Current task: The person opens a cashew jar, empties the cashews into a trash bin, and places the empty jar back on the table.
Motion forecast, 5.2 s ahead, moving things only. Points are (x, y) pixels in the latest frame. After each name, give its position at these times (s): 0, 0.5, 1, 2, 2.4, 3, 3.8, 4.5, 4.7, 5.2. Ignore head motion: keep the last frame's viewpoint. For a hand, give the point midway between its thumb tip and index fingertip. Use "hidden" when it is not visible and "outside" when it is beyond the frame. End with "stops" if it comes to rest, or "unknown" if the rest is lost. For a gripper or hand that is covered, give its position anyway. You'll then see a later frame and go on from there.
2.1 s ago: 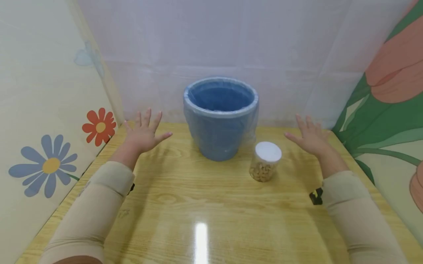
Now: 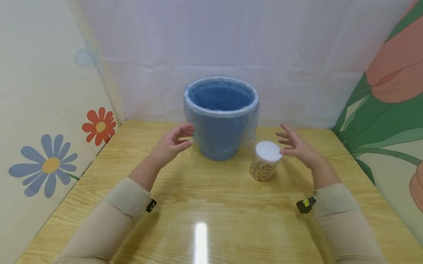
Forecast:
clear plastic jar of cashews: (264, 166) (264, 166) (264, 166) (262, 166) (261, 167) (258, 163) (247, 161) (241, 161) stops
white round jar lid: (268, 151) (268, 151) (268, 151) (266, 151) (265, 150) (262, 143) (248, 141) (240, 142) stops
left hand: (186, 134) (200, 143) (207, 146) (221, 153) (224, 153) (223, 149) (227, 143) (229, 143) stops
right hand: (273, 137) (269, 145) (263, 152) (259, 159) (257, 158) (255, 152) (242, 151) (236, 152) stops

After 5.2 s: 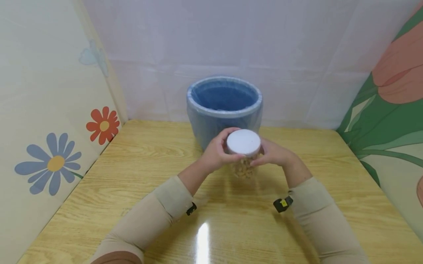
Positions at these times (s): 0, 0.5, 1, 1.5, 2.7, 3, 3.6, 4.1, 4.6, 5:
white round jar lid: (243, 142) (242, 140) (241, 141) (239, 144) (236, 142) (236, 143) (235, 142) (235, 143) (234, 142) (233, 140)
left hand: (235, 143) (234, 142) (232, 142) (230, 142) (230, 142) (230, 142) (229, 142) (229, 142) (228, 141) (227, 140)
right hand: (239, 150) (239, 150) (239, 151) (237, 153) (233, 152) (234, 152) (232, 151) (231, 151) stops

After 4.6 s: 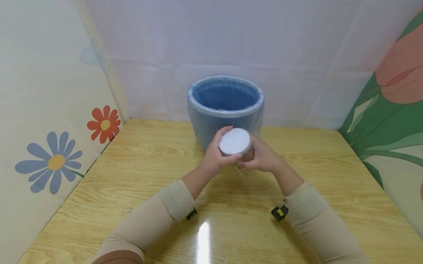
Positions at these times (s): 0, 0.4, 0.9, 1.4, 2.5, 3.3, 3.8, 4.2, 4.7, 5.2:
white round jar lid: (235, 142) (234, 140) (238, 138) (240, 142) (238, 143) (237, 137) (237, 136) (241, 135) (247, 136) (244, 142)
right hand: (230, 150) (230, 148) (234, 146) (238, 151) (234, 153) (233, 146) (233, 144) (236, 145) (241, 148) (240, 154)

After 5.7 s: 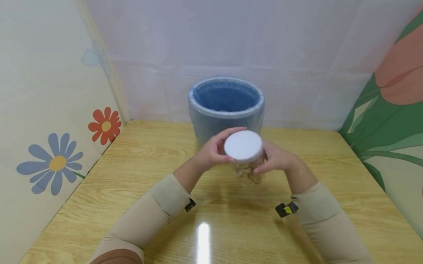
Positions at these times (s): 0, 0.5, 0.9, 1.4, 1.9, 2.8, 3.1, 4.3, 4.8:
clear plastic jar of cashews: (247, 166) (245, 155) (244, 150) (247, 153) (249, 159) (246, 160) (245, 154) (247, 159) (244, 161)
white round jar lid: (243, 145) (241, 137) (240, 133) (243, 133) (245, 138) (241, 138) (239, 133) (241, 139) (238, 142)
left hand: (232, 143) (229, 135) (229, 133) (226, 132) (225, 133) (228, 137) (226, 132) (224, 136) (225, 138)
right hand: (238, 157) (235, 148) (234, 143) (238, 143) (241, 150) (236, 150) (235, 145) (237, 149) (236, 152)

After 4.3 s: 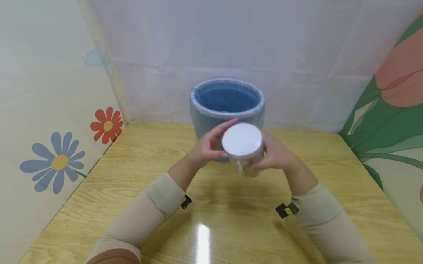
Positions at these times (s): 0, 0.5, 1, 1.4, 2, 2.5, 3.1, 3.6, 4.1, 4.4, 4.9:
clear plastic jar of cashews: (247, 159) (245, 161) (244, 158) (243, 151) (244, 150) (249, 159) (248, 166) (246, 157) (245, 150) (245, 151) (249, 159)
white round jar lid: (242, 139) (239, 142) (238, 139) (237, 133) (237, 132) (244, 138) (241, 147) (239, 138) (237, 132) (238, 133) (245, 138)
left hand: (224, 136) (225, 138) (226, 137) (225, 132) (223, 131) (224, 140) (229, 145) (227, 138) (225, 132) (224, 134) (223, 137)
right hand: (238, 150) (236, 152) (235, 149) (232, 144) (233, 142) (240, 150) (238, 158) (236, 149) (234, 142) (234, 143) (241, 149)

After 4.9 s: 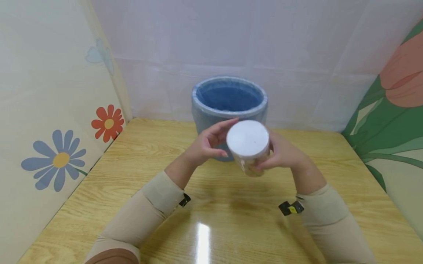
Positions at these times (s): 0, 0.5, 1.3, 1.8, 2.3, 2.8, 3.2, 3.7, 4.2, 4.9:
clear plastic jar of cashews: (252, 158) (249, 163) (247, 155) (246, 150) (246, 151) (245, 151) (245, 151) (246, 150) (250, 147) (259, 141)
white round jar lid: (248, 138) (242, 144) (239, 136) (238, 132) (237, 132) (236, 132) (236, 132) (234, 131) (229, 130) (223, 133)
left hand: (225, 136) (228, 141) (227, 135) (226, 132) (225, 133) (224, 133) (224, 133) (221, 131) (217, 131) (211, 133)
right hand: (243, 149) (241, 155) (235, 146) (234, 143) (233, 144) (233, 144) (233, 145) (235, 145) (239, 142) (250, 138)

